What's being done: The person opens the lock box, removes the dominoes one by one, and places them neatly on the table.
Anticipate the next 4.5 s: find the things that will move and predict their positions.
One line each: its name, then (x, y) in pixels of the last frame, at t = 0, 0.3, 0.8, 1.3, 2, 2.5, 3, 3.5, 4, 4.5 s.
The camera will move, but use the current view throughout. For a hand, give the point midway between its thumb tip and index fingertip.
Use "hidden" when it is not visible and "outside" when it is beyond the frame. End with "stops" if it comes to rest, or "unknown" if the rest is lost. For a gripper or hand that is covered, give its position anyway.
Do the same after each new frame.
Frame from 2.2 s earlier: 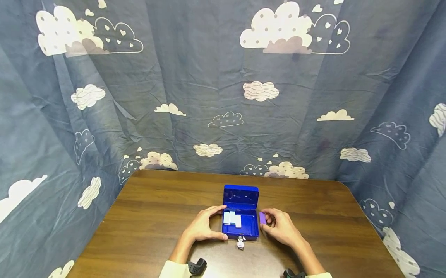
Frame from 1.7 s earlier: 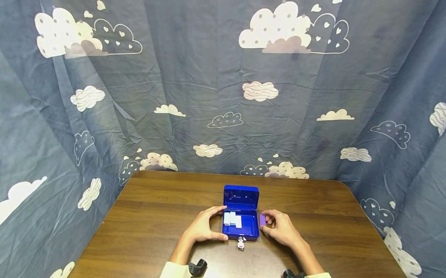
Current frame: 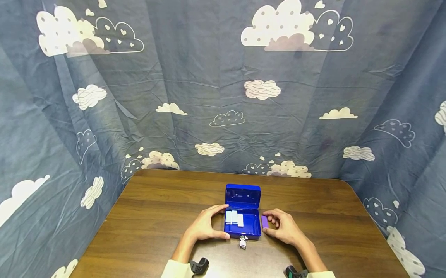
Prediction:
right hand: (270, 221) (269, 221) (270, 218) (270, 214) (264, 213) (258, 212) (254, 212) (248, 213) (246, 215) (246, 218)

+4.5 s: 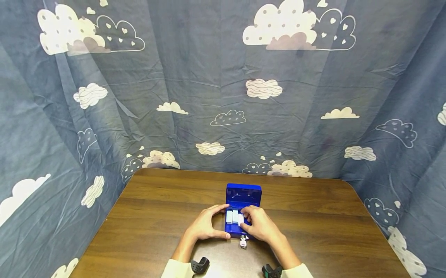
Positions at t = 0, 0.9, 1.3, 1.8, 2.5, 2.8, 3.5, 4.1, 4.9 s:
white domino: (240, 219) (241, 221) (241, 220) (241, 221) (241, 220) (242, 219) (244, 218) (247, 217) (253, 216)
right hand: (247, 217) (246, 220) (246, 221) (247, 221) (247, 220) (247, 219) (250, 218) (252, 217) (259, 216)

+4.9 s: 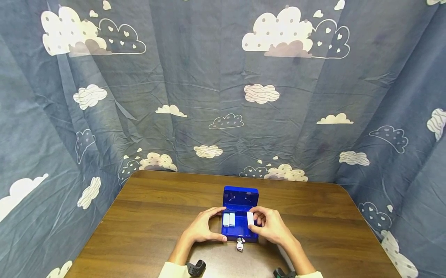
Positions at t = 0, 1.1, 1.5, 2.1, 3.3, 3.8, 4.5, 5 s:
white domino: (250, 219) (264, 218) (266, 219) (268, 222) stops
right hand: (256, 219) (268, 219) (272, 219) (274, 222) (274, 225) (274, 224) (276, 224) (276, 216)

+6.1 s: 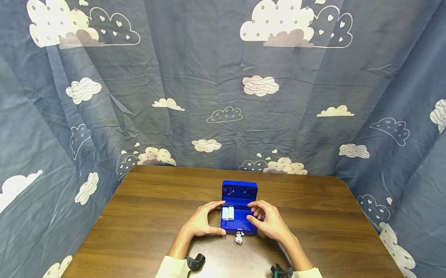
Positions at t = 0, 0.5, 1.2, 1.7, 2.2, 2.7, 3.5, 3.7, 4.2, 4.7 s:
right hand: (254, 211) (249, 210) (240, 211) (238, 211) (237, 212) (237, 213) (237, 215) stops

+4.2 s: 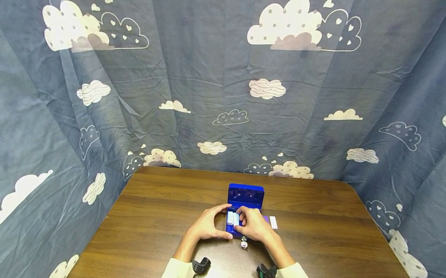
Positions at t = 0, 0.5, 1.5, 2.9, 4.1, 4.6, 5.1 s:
light blue domino: (236, 219) (237, 219) (242, 218) (252, 217) (268, 217) (273, 218) (279, 219)
right hand: (242, 220) (243, 219) (249, 219) (258, 218) (274, 217) (278, 218) (283, 219)

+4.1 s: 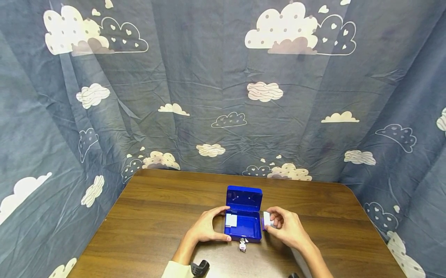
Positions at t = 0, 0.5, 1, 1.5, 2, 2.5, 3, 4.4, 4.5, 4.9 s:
light blue domino: (267, 219) (271, 220) (277, 220) (281, 221) (282, 223) (284, 224) (283, 223) stops
right hand: (272, 219) (276, 220) (282, 220) (285, 222) (286, 223) (289, 224) (288, 224) stops

